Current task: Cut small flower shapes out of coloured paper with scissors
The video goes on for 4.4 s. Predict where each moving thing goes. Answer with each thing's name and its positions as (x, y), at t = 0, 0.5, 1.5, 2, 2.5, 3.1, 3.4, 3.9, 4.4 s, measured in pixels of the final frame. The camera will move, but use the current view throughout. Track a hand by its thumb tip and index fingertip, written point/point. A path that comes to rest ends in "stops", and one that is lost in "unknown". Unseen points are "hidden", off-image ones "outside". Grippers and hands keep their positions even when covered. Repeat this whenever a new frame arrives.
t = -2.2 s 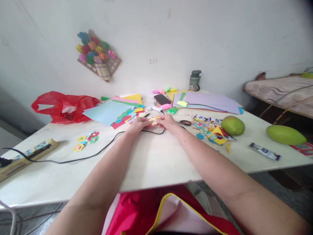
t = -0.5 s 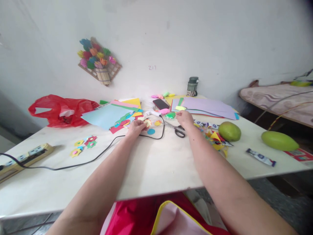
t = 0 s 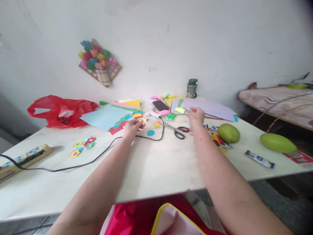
pale yellow paper flower: (143, 121) (130, 115) (131, 117) (134, 118) (144, 128) stops
black pen: (145, 122) (145, 122) (140, 129) (155, 115) (160, 118) (155, 124) stops
left hand: (145, 122)/(142, 125) (131, 116)/(129, 120) (133, 116)/(131, 121) (136, 118)/(133, 121) (145, 128)/(141, 130) (147, 130)/(142, 133) (147, 130)/(142, 132) (146, 130)/(141, 129) (144, 130)/(139, 128)
right hand: (189, 113)/(187, 110) (183, 114)/(181, 111) (144, 124)/(142, 125) (152, 114)/(148, 115) (152, 117)/(153, 118) (148, 127)/(149, 123) (148, 127)/(148, 124) (147, 127)/(147, 123) (148, 122)/(149, 122)

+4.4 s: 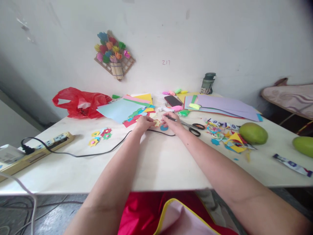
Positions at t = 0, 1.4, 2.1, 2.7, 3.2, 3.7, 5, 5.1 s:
black pen: (170, 118) (168, 121) (160, 122) (161, 126) (170, 115) (163, 123) (168, 112) (168, 112)
right hand: (162, 116)/(163, 117) (161, 124)/(160, 120) (162, 125)/(158, 121) (159, 123)/(157, 120) (162, 116)/(159, 117) (158, 123)/(158, 123) (160, 118)/(159, 119) (159, 118)/(159, 119)

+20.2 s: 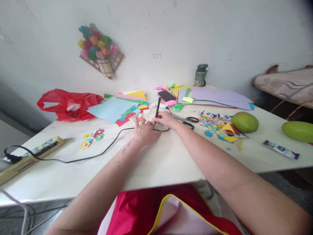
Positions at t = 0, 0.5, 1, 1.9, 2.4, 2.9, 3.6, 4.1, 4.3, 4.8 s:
left hand: (160, 132)/(156, 126) (160, 131)/(156, 127) (160, 131)/(156, 126) (160, 131)/(156, 125) (160, 132)/(156, 126) (160, 132)/(156, 126) (159, 131)/(157, 126) (149, 129)/(150, 122) (149, 130)/(150, 121) (147, 131)/(148, 119)

